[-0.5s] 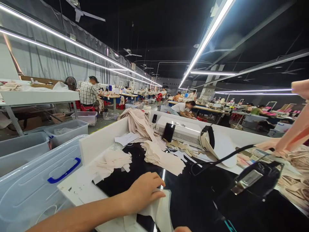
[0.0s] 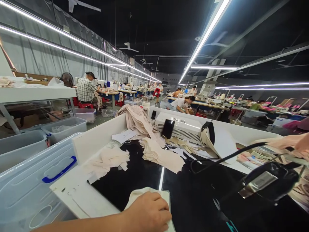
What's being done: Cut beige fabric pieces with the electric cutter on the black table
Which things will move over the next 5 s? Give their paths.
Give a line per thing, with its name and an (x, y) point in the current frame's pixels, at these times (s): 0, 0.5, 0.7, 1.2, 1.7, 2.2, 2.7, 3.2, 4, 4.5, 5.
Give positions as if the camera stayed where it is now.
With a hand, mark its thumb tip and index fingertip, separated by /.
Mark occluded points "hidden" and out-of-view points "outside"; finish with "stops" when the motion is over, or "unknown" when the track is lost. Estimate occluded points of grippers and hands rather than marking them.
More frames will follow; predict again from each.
black electric cutter: (258, 187) (250, 184) (246, 183) (224, 178) (224, 181) (223, 181) (222, 181) (223, 181) (221, 179) (226, 177) (261, 210)
beige fabric piece: (149, 205) (150, 217) (149, 215) (146, 216) (146, 213) (144, 213) (143, 215) (143, 214) (143, 215) (143, 215) (146, 198)
left hand: (168, 223)/(164, 218) outside (177, 229)/(178, 231) (180, 231)/(178, 227) (177, 224)/(179, 225) (175, 225)/(177, 225) outside/(177, 224) outside/(178, 222) (177, 231)/(177, 222) (172, 223)/(174, 215) outside

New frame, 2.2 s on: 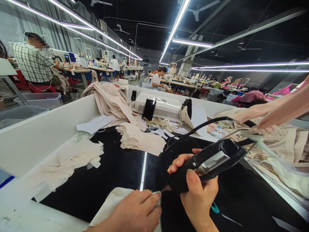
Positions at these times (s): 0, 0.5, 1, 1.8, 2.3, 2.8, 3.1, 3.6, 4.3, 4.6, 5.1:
black electric cutter: (208, 166) (207, 165) (208, 166) (206, 164) (212, 162) (249, 195) (241, 198) (240, 199) (246, 208) stops
beige fabric piece: (125, 208) (124, 208) (124, 208) (124, 208) (124, 207) (124, 194) (124, 193) (124, 193) (124, 194) (125, 194) (128, 193)
left hand: (157, 209)/(158, 207) (159, 215)/(159, 204) (159, 214)/(159, 203) (158, 213)/(159, 203) (153, 206)/(156, 197) outside/(169, 227) outside/(164, 225) outside/(164, 226) outside/(165, 227) outside/(164, 227) (152, 228)/(156, 220)
right hand: (187, 165)/(194, 153) (187, 164)/(193, 152) (187, 164)/(193, 153) (185, 163)/(191, 153) (189, 162)/(197, 151) (216, 192)/(222, 175) (209, 193)/(215, 176) (210, 198)/(216, 179) (211, 202)/(216, 183) stops

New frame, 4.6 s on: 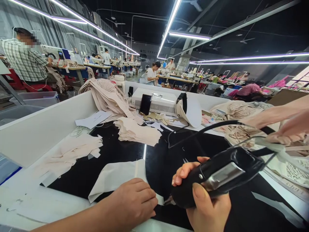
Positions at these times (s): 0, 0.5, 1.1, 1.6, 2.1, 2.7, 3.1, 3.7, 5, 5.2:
black electric cutter: (218, 177) (219, 177) (198, 160) (209, 166) (201, 169) (215, 175) (210, 162) (194, 149) (182, 152) (182, 152)
beige fabric piece: (124, 180) (127, 179) (127, 179) (126, 180) (126, 179) (126, 179) (136, 174) (137, 191) (132, 193) (131, 194)
left hand: (158, 210)/(158, 204) (148, 205)/(152, 198) (148, 202)/(150, 199) (148, 203)/(151, 199) (148, 204)/(151, 199) (147, 204)/(151, 199) (137, 187)/(142, 187) (146, 189)/(154, 175) (148, 196)/(154, 179) (147, 198)/(155, 179)
right hand: (193, 178)/(199, 162) (194, 176)/(199, 161) (175, 161)/(184, 150) (185, 163)/(193, 154) (177, 169)/(183, 156) (189, 175)/(194, 160) (187, 160)/(196, 151) (179, 147)/(183, 145) (166, 153)/(171, 149) (166, 155)/(171, 149)

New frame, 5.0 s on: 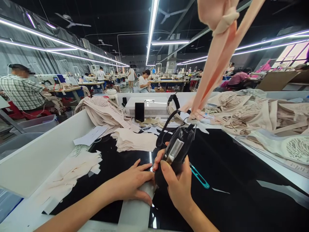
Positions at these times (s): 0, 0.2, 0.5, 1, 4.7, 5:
black electric cutter: (175, 153) (174, 154) (174, 157) (177, 156) hidden (170, 143)
beige fabric piece: (137, 206) (137, 207) (137, 206) (144, 198) (137, 200) (137, 200)
left hand: (154, 207)/(158, 187) (153, 208)/(159, 186) (153, 210)/(163, 182) (150, 202)/(149, 188) (142, 186)/(148, 183) (141, 186)/(148, 183)

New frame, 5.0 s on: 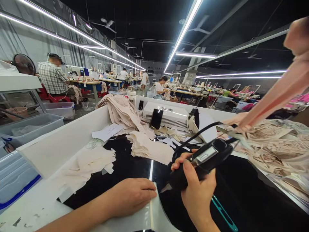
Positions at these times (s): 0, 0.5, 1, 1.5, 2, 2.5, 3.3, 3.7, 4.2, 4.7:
black electric cutter: (201, 163) (191, 158) (194, 163) (194, 167) (203, 174) (202, 176) (245, 205) (263, 225) (239, 205) (216, 192)
beige fabric piece: (146, 214) (145, 213) (145, 215) (145, 216) (145, 220) (145, 220) (143, 212) (136, 211) (136, 213) (138, 213)
left hand: (152, 199)/(160, 198) (152, 199)/(160, 200) (152, 200)/(158, 202) (149, 199)/(156, 202) (157, 211)/(157, 213) (155, 212)/(159, 215) (157, 217)/(164, 218) (160, 229)/(163, 231) (161, 230)/outside (160, 229)/(167, 231)
right hand: (183, 157)/(193, 154) (176, 156)/(185, 154) (178, 158)/(188, 156) (178, 161)/(188, 158) (183, 166)/(193, 161) (179, 168)/(189, 163) (203, 185)/(215, 178) (213, 202)/(224, 194) (199, 188)/(211, 180) (189, 179)/(200, 173)

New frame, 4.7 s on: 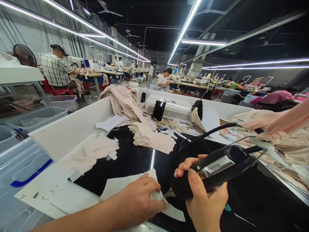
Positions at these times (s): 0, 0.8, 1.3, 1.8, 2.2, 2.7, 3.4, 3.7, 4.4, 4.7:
black electric cutter: (214, 170) (216, 163) (259, 158) stops
beige fabric piece: (140, 193) (144, 197) (147, 191) (154, 203) (147, 203) (145, 158) (153, 135) (152, 138) stops
left hand: (159, 207)/(165, 208) (153, 183)/(157, 183) (155, 167)/(152, 170) (160, 187)/(154, 167) (151, 172)/(154, 179) (143, 130)/(138, 140) (144, 126)/(141, 126) (143, 128)/(141, 127) (99, 142)/(98, 146) (105, 139)/(102, 140)
right hand: (188, 164)/(200, 159) (190, 158)/(202, 154) unknown

